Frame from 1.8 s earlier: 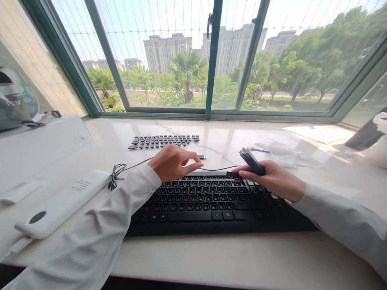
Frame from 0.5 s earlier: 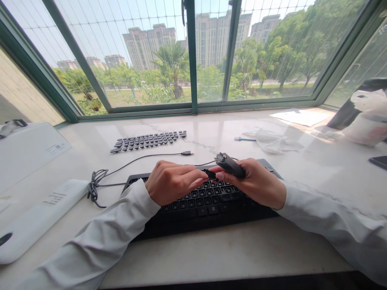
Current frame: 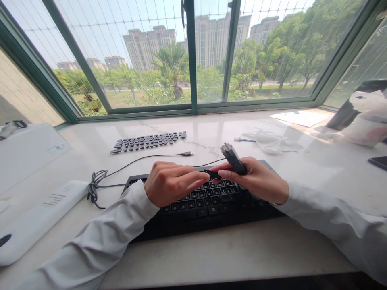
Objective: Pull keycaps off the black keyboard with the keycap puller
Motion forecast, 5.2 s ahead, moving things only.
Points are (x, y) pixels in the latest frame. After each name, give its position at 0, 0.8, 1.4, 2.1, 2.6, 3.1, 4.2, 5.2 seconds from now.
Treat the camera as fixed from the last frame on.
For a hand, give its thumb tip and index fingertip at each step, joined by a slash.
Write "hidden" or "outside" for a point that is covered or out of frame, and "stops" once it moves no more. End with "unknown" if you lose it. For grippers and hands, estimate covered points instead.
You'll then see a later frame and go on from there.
dark gray keycap puller: (234, 160) (228, 181) (227, 179) (242, 182) (249, 200) (251, 198) (254, 200) (255, 208)
wide black keycap: (213, 175) (209, 176) (208, 176) (223, 184) (225, 189) stops
left hand: (207, 179)/(206, 178) (210, 176)/(204, 175) (207, 175)/(202, 174) (215, 191)/(217, 184) (214, 194)/(223, 190) (212, 194)/(222, 189) stops
right hand: (218, 173)/(210, 172) (234, 180)/(209, 175) (234, 180)/(210, 176) (237, 187)/(229, 184) (242, 191)/(229, 190) (242, 189)/(228, 187) (244, 191)/(232, 190) (243, 196)/(230, 193)

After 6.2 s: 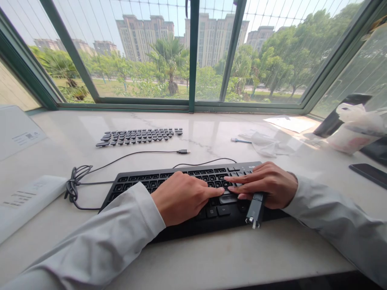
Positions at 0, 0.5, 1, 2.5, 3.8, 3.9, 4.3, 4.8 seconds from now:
dark gray keycap puller: (255, 209) (254, 209) (248, 208) (251, 151) (256, 157) (256, 158) (256, 158) (246, 156)
left hand: (207, 194)/(223, 192) (202, 186)/(216, 179) (203, 186)/(216, 180) (207, 192)/(220, 188) (209, 193)/(220, 188) (210, 193)/(221, 188) (215, 194)/(223, 189) (218, 197)/(225, 190)
right hand: (243, 196)/(228, 191) (243, 195)/(228, 192) (239, 195)/(222, 190) (246, 144)/(244, 163) (256, 147)/(247, 166) (254, 148)/(245, 167) (254, 148)/(246, 167) (238, 147)/(239, 166)

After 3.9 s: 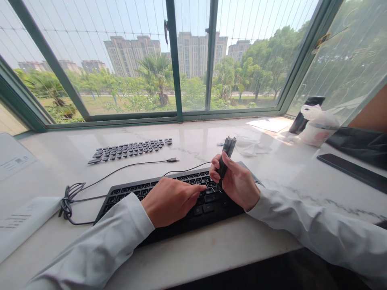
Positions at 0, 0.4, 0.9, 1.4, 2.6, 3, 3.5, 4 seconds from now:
dark gray keycap puller: (225, 159) (225, 159) (220, 158) (226, 159) (216, 153) (207, 157) (187, 263) outside
left hand: (195, 194)/(206, 189) (199, 194)/(208, 190) (202, 197)/(209, 190) (209, 196)/(214, 191) (206, 192)/(202, 196) (258, 231)/(240, 210) unknown
right hand: (221, 151)/(219, 167) (221, 151)/(220, 167) (212, 151)/(216, 167) (220, 157)/(223, 169) (203, 155)/(214, 163) (207, 164)/(212, 167) (204, 234)/(212, 239) (215, 287)/outside

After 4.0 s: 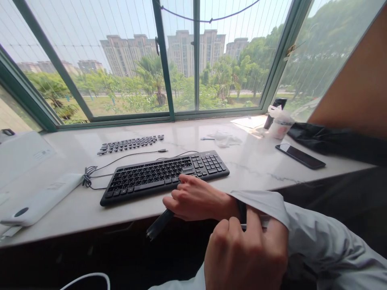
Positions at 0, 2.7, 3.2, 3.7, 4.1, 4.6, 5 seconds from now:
dark gray keycap puller: (161, 223) hidden (201, 134) (203, 134) (202, 137) (195, 143) (194, 143)
left hand: (261, 222)/(267, 236) (253, 126)/(242, 133) unknown

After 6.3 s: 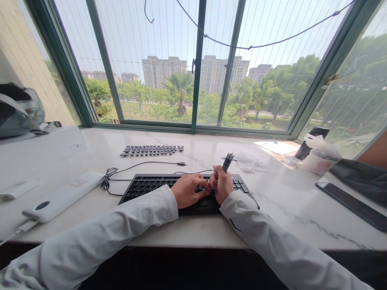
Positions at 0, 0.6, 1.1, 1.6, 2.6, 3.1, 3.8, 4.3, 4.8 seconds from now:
dark gray keycap puller: (225, 168) (228, 166) (222, 166) (223, 166) (221, 166) (221, 165) stops
right hand: (213, 166)/(220, 178) (215, 163)/(222, 176) (212, 157)/(220, 174) (212, 159)/(218, 174) (209, 162)/(215, 169) (208, 163)/(214, 170) (205, 163)/(211, 171) (210, 162)/(216, 169) (208, 162)/(213, 169)

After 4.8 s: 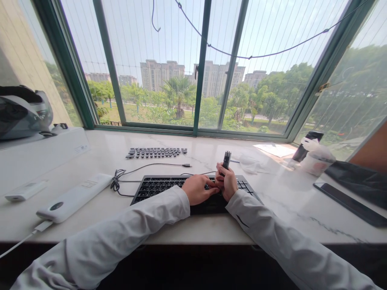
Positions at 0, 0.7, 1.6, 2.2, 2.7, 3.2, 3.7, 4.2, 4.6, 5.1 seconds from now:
dark gray keycap puller: (226, 165) (227, 168) (238, 159) (226, 186) (226, 182) (223, 194) (229, 201) (224, 195) (222, 192) (220, 191)
wide black keycap: hidden hidden (215, 183) (211, 176) (209, 176) (206, 173) stops
left hand: (219, 190)/(218, 190) (217, 194)/(218, 190) (216, 186)/(213, 183) (213, 174)/(212, 180) (211, 175)/(212, 179) (207, 172)/(208, 176) (206, 173)/(209, 176) (207, 173)/(209, 175) stops
right hand: (215, 163)/(220, 170) (217, 166)/(221, 172) (227, 162)/(232, 167) (227, 182)/(222, 181) (226, 181)/(221, 181) (229, 189)/(220, 190) (231, 193)/(221, 195) (228, 192)/(220, 193) (228, 187)/(220, 189) (226, 190)/(217, 189)

